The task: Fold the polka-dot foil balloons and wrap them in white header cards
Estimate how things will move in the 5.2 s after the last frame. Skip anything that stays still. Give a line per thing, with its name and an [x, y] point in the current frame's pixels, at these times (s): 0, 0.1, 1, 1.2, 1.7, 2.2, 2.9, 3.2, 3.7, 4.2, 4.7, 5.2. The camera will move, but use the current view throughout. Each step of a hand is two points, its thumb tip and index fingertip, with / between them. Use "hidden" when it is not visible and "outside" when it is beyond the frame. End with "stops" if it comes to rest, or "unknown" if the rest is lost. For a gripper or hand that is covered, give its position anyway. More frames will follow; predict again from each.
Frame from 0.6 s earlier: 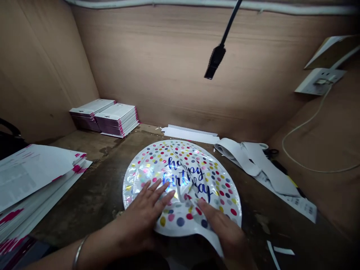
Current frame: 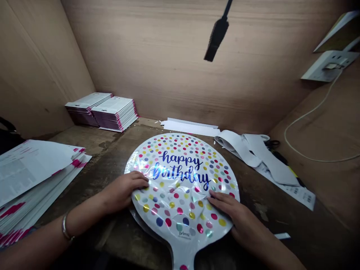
polka-dot happy birthday foil balloon: [181, 184] [181, 183] [178, 159] [179, 161] [178, 160] [177, 159] [178, 161] [178, 160] [193, 171] [177, 206] [177, 203] [174, 170]
left hand: [139, 193]/[153, 189] [136, 187]/[147, 185] [139, 157]/[134, 162] [139, 160]/[133, 164] [138, 160]/[135, 159] [179, 200]/[184, 181] [126, 179]/[121, 164] [175, 187]/[180, 176] [178, 186]/[182, 186] [154, 206]/[163, 198] [148, 183]/[153, 183] [149, 174]/[149, 171]
right hand: [223, 217]/[206, 196] [224, 214]/[207, 195] [219, 169]/[221, 176] [221, 170]/[225, 179] [221, 171]/[224, 179] [189, 205]/[189, 182] [201, 195]/[196, 181] [203, 196]/[197, 180] [206, 221]/[195, 213] [213, 213]/[202, 195] [209, 199]/[202, 192] [203, 174]/[207, 183]

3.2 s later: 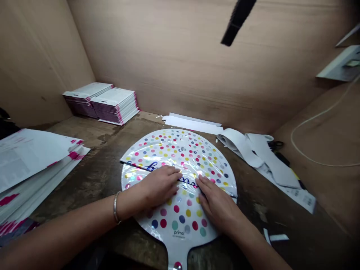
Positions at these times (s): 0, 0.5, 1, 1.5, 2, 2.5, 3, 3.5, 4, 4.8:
polka-dot happy birthday foil balloon: [180, 157] [195, 169] [177, 203] [177, 200] [175, 167] [176, 167] [179, 169] [176, 166] [168, 167] [170, 168]
left hand: [175, 185]/[181, 174] [179, 184]/[182, 183] [154, 203]/[163, 195] [148, 179]/[153, 179] [150, 170]/[150, 167] [149, 175]/[154, 175] [161, 169]/[163, 163] [177, 182]/[177, 163] [159, 158]/[158, 147] [166, 149]/[161, 150]
right hand: [204, 195]/[198, 179] [206, 221]/[195, 212] [214, 212]/[203, 194] [210, 198]/[203, 191] [205, 173]/[208, 182] [207, 175]/[206, 179] [205, 175]/[207, 179] [192, 189]/[194, 173] [183, 181]/[180, 169] [183, 183]/[181, 169]

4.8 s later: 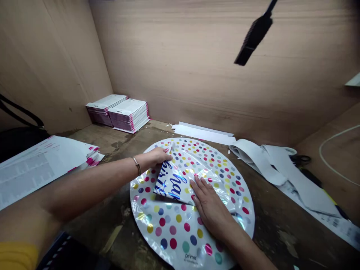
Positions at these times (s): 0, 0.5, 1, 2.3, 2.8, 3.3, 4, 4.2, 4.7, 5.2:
polka-dot happy birthday foil balloon: [179, 180] [212, 152] [186, 217] [187, 196] [185, 193] [193, 193] [205, 201] [204, 208] [190, 233] [190, 197]
left hand: [175, 159]/[170, 160] [186, 147]/[188, 145] [159, 211]/[168, 213] [163, 190]/[160, 190] [167, 187]/[171, 180] [188, 202]/[189, 181] [188, 209]/[192, 183] [187, 210]/[195, 196] [174, 217]/[183, 219] [172, 207]/[170, 211]
right hand: [193, 197]/[191, 182] [232, 160]/[227, 157] [225, 237]/[211, 228] [212, 199]/[214, 208] [210, 198]/[213, 206] [199, 224]/[198, 199] [200, 187]/[202, 184] [199, 186]/[199, 192] [209, 235]/[191, 215] [206, 211]/[204, 212]

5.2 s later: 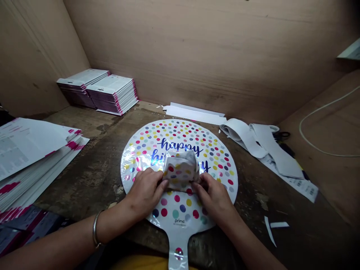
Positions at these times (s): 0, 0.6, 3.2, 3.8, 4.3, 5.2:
polka-dot happy birthday foil balloon: [181, 173] [178, 172] [252, 175] [198, 184] [188, 186] [217, 200]
white printed header card: [27, 143] [27, 143] [171, 196] [175, 201] [171, 207] [178, 189]
left hand: [165, 182]/[163, 185] [164, 176]/[167, 175] [173, 218]/[184, 205] [172, 224]/[178, 168] [171, 228]/[181, 174] [170, 217]/[182, 167]
right hand: [196, 182]/[194, 184] [188, 180]/[186, 172] [250, 177]/[249, 166] [203, 179]/[202, 172] [193, 181]/[190, 176] [221, 194]/[215, 187]

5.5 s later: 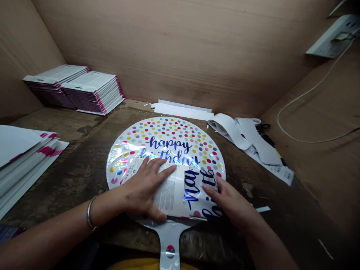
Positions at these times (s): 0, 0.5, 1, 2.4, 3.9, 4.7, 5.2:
white printed header card: [168, 191] [173, 199] [173, 183] [169, 177] [171, 180] [170, 171] [170, 169]
left hand: [162, 220]/[175, 167] [164, 231]/[184, 175] [168, 199]/[180, 184] [162, 199]/[167, 182] [159, 197]/[168, 184] [161, 196]/[161, 198] [159, 192]/[160, 169]
right hand: [205, 184]/[202, 182] [188, 189]/[181, 196] [190, 192]/[184, 185] [169, 197]/[164, 200] [222, 220]/[215, 205] [183, 197]/[183, 203] [181, 185]/[189, 191]

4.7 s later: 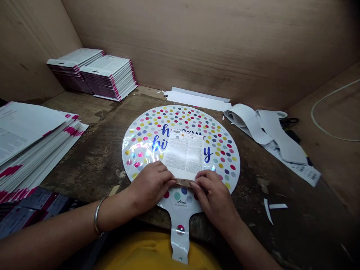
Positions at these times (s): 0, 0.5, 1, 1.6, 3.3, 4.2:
polka-dot happy birthday foil balloon: [163, 143] [163, 143] [163, 143] [163, 143] [163, 143] [183, 156]
white printed header card: [183, 157] [183, 156] [187, 161] [186, 160] [105, 61] [105, 61]
left hand: [173, 180]/[173, 183] [171, 177]/[173, 155] [193, 178]/[190, 162] [195, 180]/[192, 166] [163, 149]/[169, 139] [176, 198]/[181, 198]
right hand: [195, 184]/[194, 189] [193, 173]/[202, 178] [213, 186]/[210, 173] [208, 197]/[201, 193] unknown

